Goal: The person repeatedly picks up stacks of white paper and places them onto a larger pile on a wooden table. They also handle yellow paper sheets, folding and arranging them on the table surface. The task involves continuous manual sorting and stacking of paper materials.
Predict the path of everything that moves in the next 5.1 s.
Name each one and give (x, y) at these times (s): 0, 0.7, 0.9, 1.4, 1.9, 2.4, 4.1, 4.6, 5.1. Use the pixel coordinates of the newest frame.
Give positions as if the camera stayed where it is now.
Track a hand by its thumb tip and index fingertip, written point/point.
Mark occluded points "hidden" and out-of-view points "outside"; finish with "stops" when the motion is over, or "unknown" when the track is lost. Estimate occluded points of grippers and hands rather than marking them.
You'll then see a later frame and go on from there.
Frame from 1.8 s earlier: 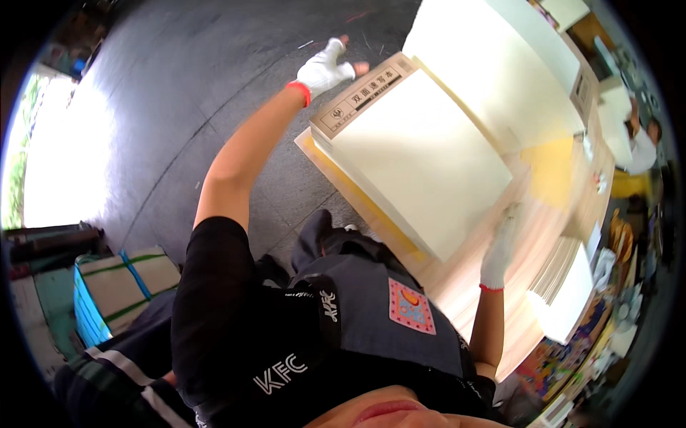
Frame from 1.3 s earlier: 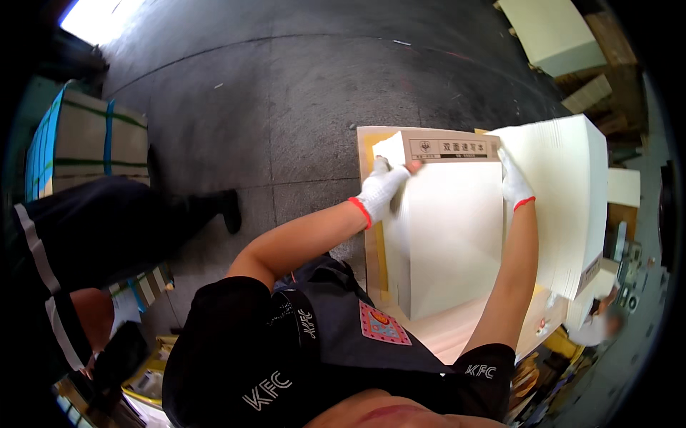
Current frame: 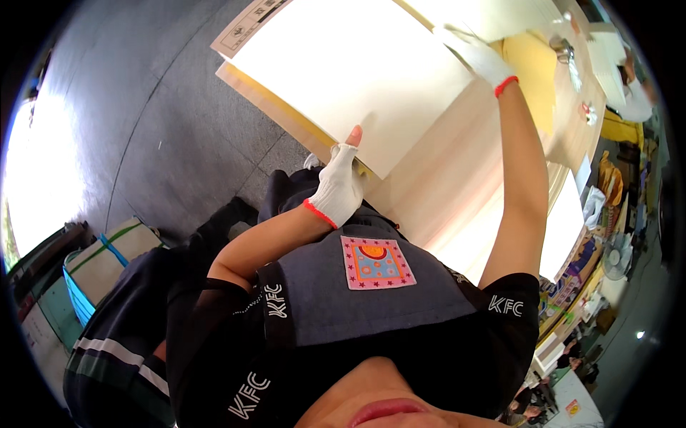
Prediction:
stack of white sketch pads with brown header: (348, 80) (354, 59) stops
stack of white sketch pads with brown header: (562, 225) (562, 225) (562, 225) (562, 225) (549, 226) (548, 228) (483, 284) (429, 245) (413, 225)
left hand: (350, 132)/(359, 137) (343, 163)/(361, 165) (419, 289)/(428, 248) (456, 421)/(449, 414) (543, 188)/(537, 181) (542, 189)/(531, 184) (458, 185)/(473, 182) (444, 172)/(458, 170) (414, 138)/(433, 139)
right hand: (447, 35)/(446, 35) (452, 62)/(442, 57) (482, 106)/(484, 95) (521, 249)/(528, 238) (558, 255)/(547, 250) (559, 257)/(551, 252) (524, 293)/(516, 267) (531, 329)/(538, 306) (511, 338)/(500, 325)

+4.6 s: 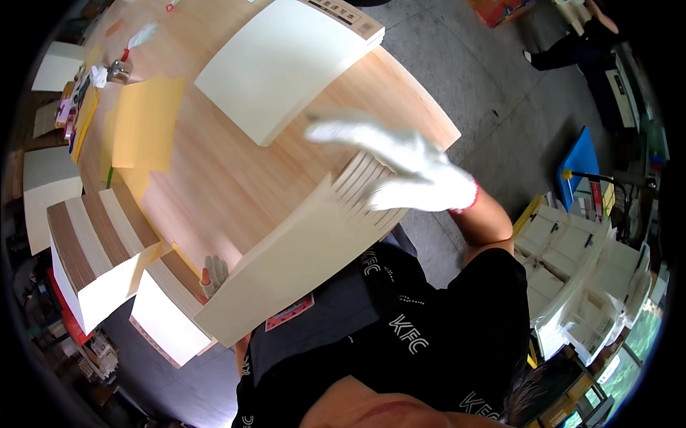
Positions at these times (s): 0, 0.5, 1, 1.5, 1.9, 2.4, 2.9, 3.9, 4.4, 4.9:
stack of white sketch pads with brown header: (295, 262) (295, 251) (302, 250) (303, 250) (302, 250) (306, 237) (222, 294) (166, 325) stops
left hand: (198, 296)/(201, 268) (194, 297)/(197, 269) (197, 298)/(201, 271) (199, 298)/(202, 272) (208, 290)/(209, 263) (248, 274)/(229, 257) (200, 357)/(191, 331) (141, 332)/(147, 321) (144, 339)/(146, 329) (142, 344)/(147, 333)
right hand: (369, 176)/(330, 135) (438, 168)/(411, 181) (429, 164)/(400, 166) (415, 159)/(384, 152) (392, 177)/(364, 136) (366, 152)/(349, 141) (317, 178)/(309, 158) (170, 294)/(176, 273) (165, 306)/(186, 282) (163, 303)/(184, 280)

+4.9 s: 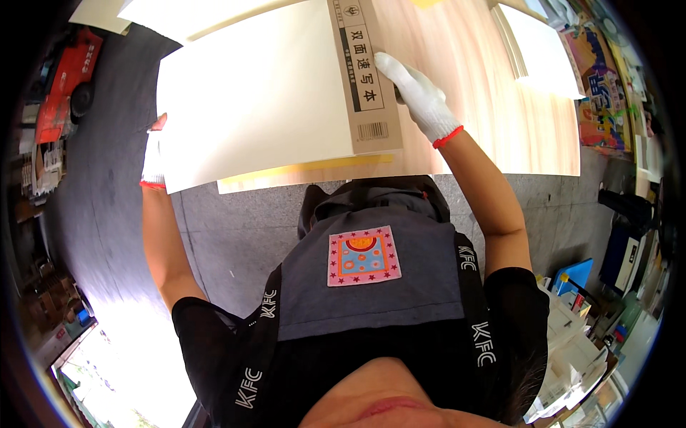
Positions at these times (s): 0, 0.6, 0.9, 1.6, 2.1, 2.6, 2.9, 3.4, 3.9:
stack of white sketch pads with brown header: (279, 91) (261, 103) (262, 105) (266, 96) (282, 88) (282, 86) (279, 79) (284, 87) (284, 87)
left hand: (166, 115)/(186, 108) (176, 112)/(191, 111) (176, 106)/(195, 109) (174, 107)/(193, 102) (168, 114)/(184, 113) (167, 114)/(179, 119) (167, 110)/(177, 117) (300, 203)/(290, 191) (364, 166)/(352, 167)
right hand: (382, 60)/(380, 77) (391, 53)/(374, 58) (390, 55)/(371, 57) (391, 61)/(396, 72) (370, 58)/(368, 64) (365, 60)/(375, 63) (387, 1)/(362, 12) (361, 19)/(341, 20) (348, 53)/(329, 23)

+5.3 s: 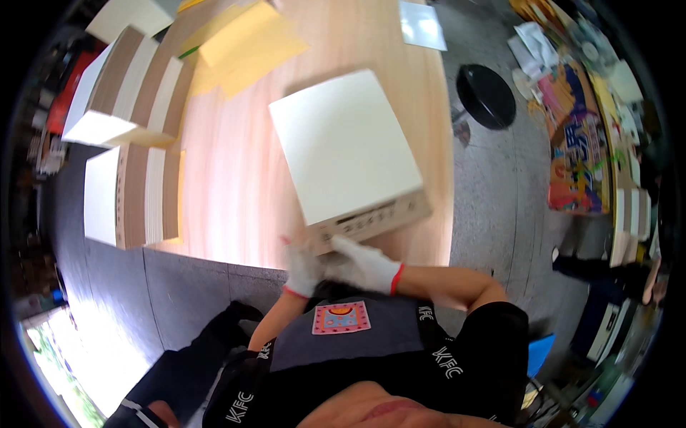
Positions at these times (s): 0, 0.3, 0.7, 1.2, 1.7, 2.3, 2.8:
stack of white sketch pads with brown header: (348, 158) (310, 192) (308, 189) (325, 241) (341, 256) (375, 240) (371, 245)
left hand: (284, 233)/(321, 219) (253, 242)/(264, 230) (263, 239)/(240, 215) (230, 277)/(228, 244) (206, 257)/(233, 222) (221, 325)/(223, 302) (217, 320)/(222, 294)
right hand: (340, 250)/(328, 249) (331, 139)/(337, 108) (351, 132)/(352, 115) (418, 226)/(416, 211) (461, 198)/(431, 183) (454, 198)/(419, 187) (457, 199)/(415, 190)

